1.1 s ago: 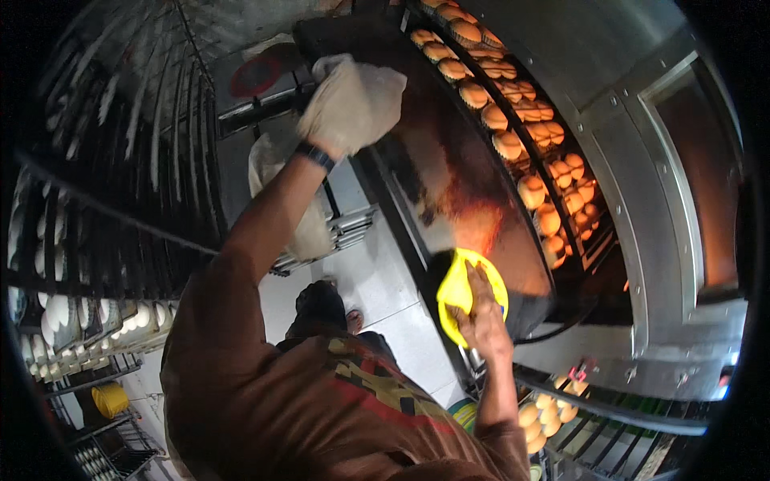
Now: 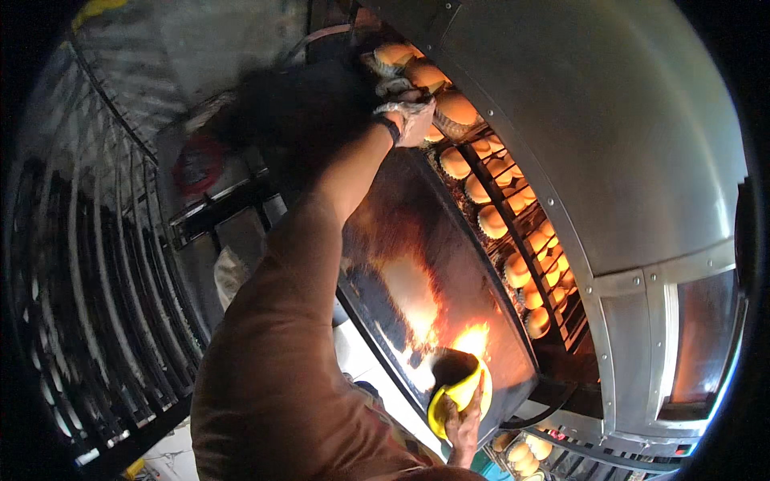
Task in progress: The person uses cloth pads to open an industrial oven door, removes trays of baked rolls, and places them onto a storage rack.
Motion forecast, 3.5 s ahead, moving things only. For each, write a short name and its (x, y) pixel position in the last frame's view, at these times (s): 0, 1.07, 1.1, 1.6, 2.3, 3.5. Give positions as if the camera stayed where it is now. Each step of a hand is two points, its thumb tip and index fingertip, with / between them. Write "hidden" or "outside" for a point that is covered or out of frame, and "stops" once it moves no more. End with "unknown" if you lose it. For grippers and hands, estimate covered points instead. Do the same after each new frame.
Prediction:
metal tray of baked rolls: (427, 79) (406, 446) (407, 431) outside outside (567, 458)
grey cloth: (405, 106) (363, 463) (353, 468) outside outside (507, 480)
yellow and black oven pad: (457, 387) (407, 472) (407, 476) outside outside outside
left hand: (413, 118)/(419, 107) (362, 447)/(368, 444) (349, 449)/(357, 446) outside outside (513, 477)/(513, 474)
right hand: (448, 400)/(479, 375) (423, 465)/(424, 456) (424, 470)/(425, 461) outside outside outside/(526, 480)

